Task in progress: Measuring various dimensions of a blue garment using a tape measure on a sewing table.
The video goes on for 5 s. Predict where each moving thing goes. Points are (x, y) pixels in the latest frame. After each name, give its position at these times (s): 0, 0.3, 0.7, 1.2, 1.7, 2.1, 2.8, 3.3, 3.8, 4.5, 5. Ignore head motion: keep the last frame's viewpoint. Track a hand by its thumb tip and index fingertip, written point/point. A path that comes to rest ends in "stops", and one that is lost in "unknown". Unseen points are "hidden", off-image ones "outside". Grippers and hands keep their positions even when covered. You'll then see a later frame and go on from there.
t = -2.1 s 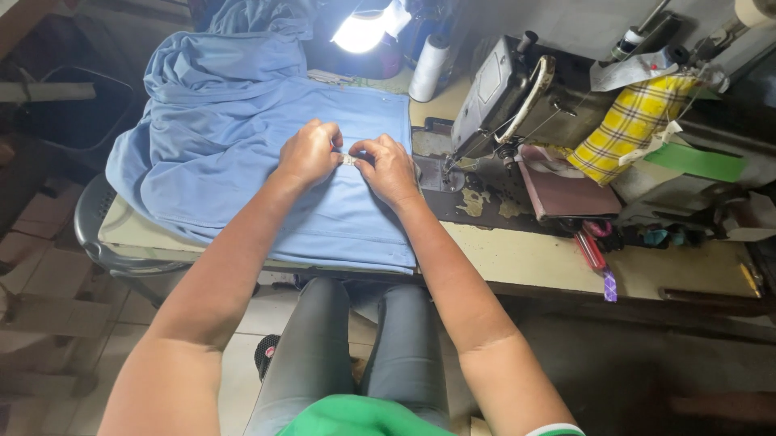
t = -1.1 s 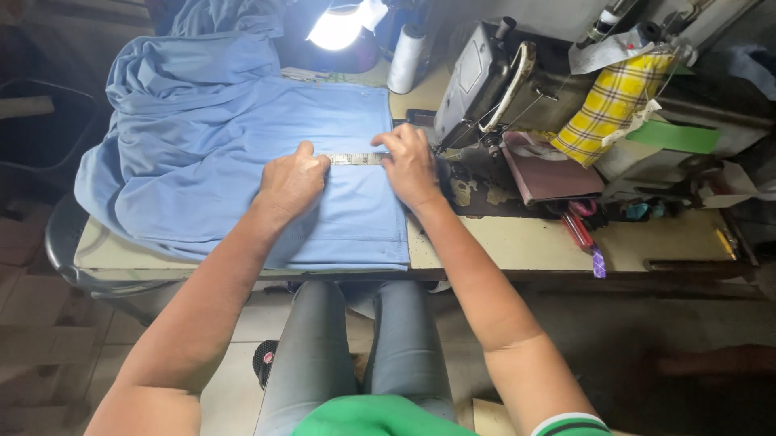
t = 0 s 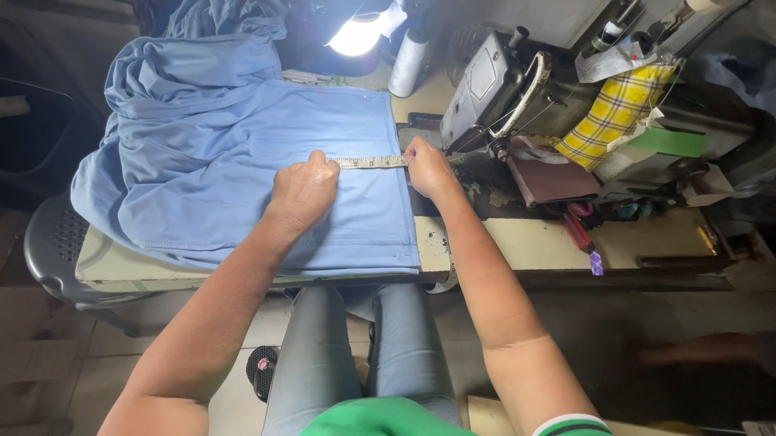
cream tape measure: (371, 162) (370, 163) (369, 162) (368, 164) (369, 163) (369, 163) (368, 160) (380, 207) (397, 227) (391, 231) (389, 231)
left hand: (322, 171)/(323, 181) (321, 171)/(322, 181) (322, 172)/(322, 182) (321, 174)/(321, 184) (323, 175)/(321, 184) (322, 174)/(321, 184) (317, 169)/(320, 174) (341, 192)/(351, 181) (371, 228)/(380, 217) (359, 229)/(364, 221) (354, 228)/(360, 221)
right hand: (412, 157)/(408, 160) (409, 159)/(406, 161) (406, 159)/(405, 163) (406, 161)/(406, 163) (406, 160)/(405, 160) (407, 159)/(406, 160) (408, 156)/(408, 157) (414, 206)/(411, 207) (414, 225)/(412, 226) stops

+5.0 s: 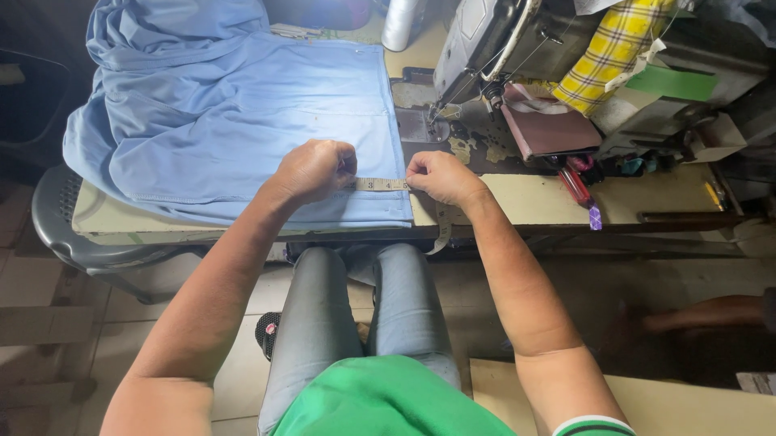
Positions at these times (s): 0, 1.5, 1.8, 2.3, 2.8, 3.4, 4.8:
cream tape measure: (381, 184) (381, 187) (383, 187) (385, 187) (359, 187) (328, 188) (415, 191)
left hand: (345, 181)/(352, 174) (343, 184)/(351, 178) (342, 183)/(348, 179) (346, 196)/(348, 203) (355, 219)/(352, 207) (345, 218)/(344, 219) (315, 179)/(317, 177)
right hand: (409, 183)/(409, 184) (412, 181)/(410, 186) (413, 182)/(412, 186) (412, 186)/(411, 173) (392, 189)/(381, 186) (354, 183)/(334, 186) (353, 197)/(332, 190)

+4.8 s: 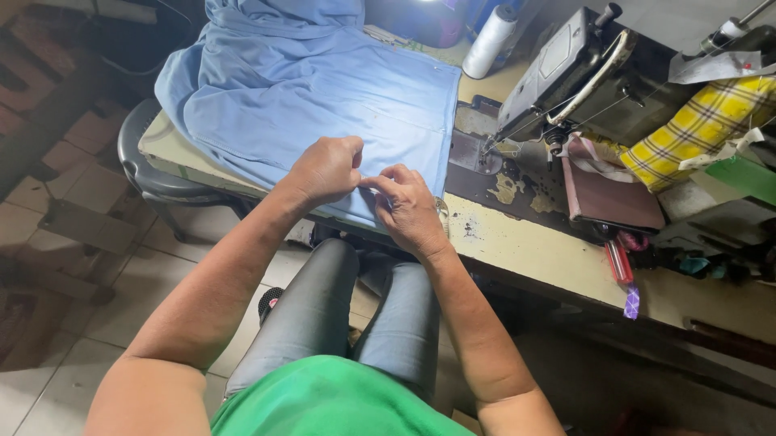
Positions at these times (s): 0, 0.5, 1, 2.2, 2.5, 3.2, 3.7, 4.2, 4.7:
cream tape measure: (441, 212) (443, 216) (362, 181) (399, 180) (413, 205) (391, 217) (399, 197) stops
left hand: (351, 171)/(353, 170) (354, 166)/(354, 168) (349, 140)/(353, 132) (376, 172)/(375, 173) (365, 183)/(363, 189) (340, 199)/(337, 201) (344, 198)/(351, 179) (370, 224)/(362, 188) (368, 224)/(359, 189)
right hand: (380, 198)/(362, 185) (380, 199)/(363, 187) (380, 197)/(362, 187) (422, 197)/(415, 191) (460, 226)/(450, 220) (440, 232)/(438, 228) (449, 210)/(447, 209) stops

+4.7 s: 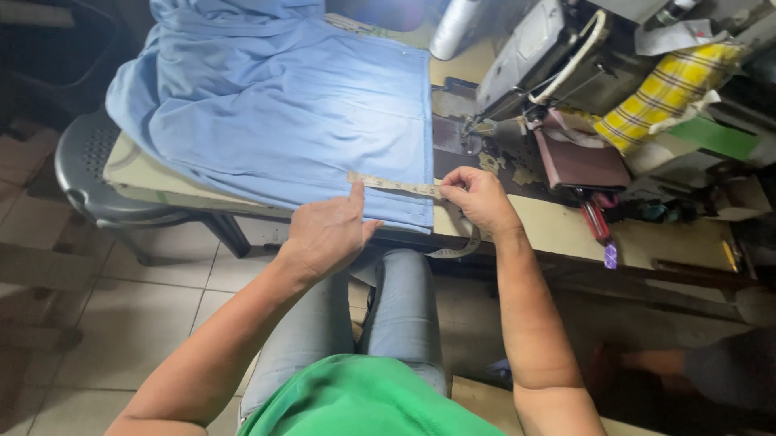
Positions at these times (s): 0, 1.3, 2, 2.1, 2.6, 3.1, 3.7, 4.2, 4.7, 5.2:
cream tape measure: (396, 185) (394, 184) (394, 184) (394, 184) (394, 184) (398, 191) (422, 218) (413, 260) (366, 341) (358, 299)
left hand: (373, 219)/(356, 184) (371, 220)/(356, 183) (370, 221)/(357, 184) (370, 220)/(357, 183) (370, 222)/(357, 185) (362, 204)/(354, 172) (396, 221)/(399, 219) (389, 219)/(388, 223) (318, 209)/(326, 201) (405, 224)/(402, 229)
right hand: (441, 191)/(441, 188) (440, 190)/(437, 188) (437, 190)/(435, 187) (437, 190)/(435, 187) (439, 191)/(436, 189) (437, 200)/(435, 199) (436, 217)/(434, 219) (440, 267)/(435, 261) (387, 301)/(377, 299) (401, 272)/(397, 271)

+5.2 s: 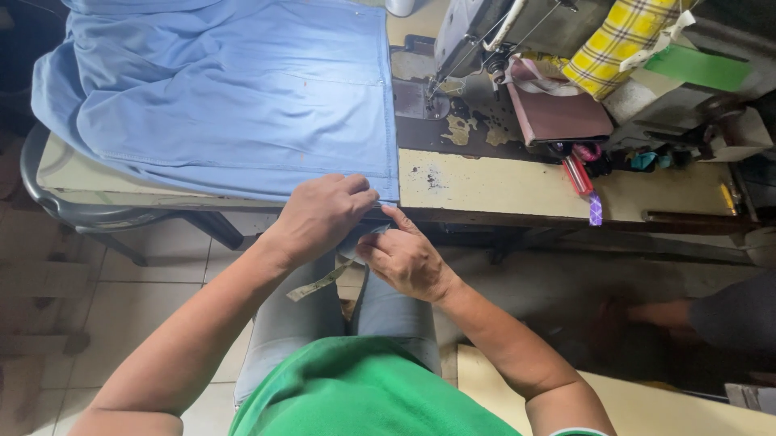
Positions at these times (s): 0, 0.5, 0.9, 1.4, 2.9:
cream tape measure: (320, 282) (323, 278) (323, 275) (325, 273) (333, 264)
left hand: (362, 199)/(360, 205) (377, 197)/(374, 201) (379, 194)/(373, 201) (377, 189)/(373, 199) (373, 193)/(377, 196)
right hand: (364, 250)/(360, 249) (366, 244)/(364, 246) (366, 244)/(365, 247) (372, 245)/(371, 246) (380, 238)/(386, 242)

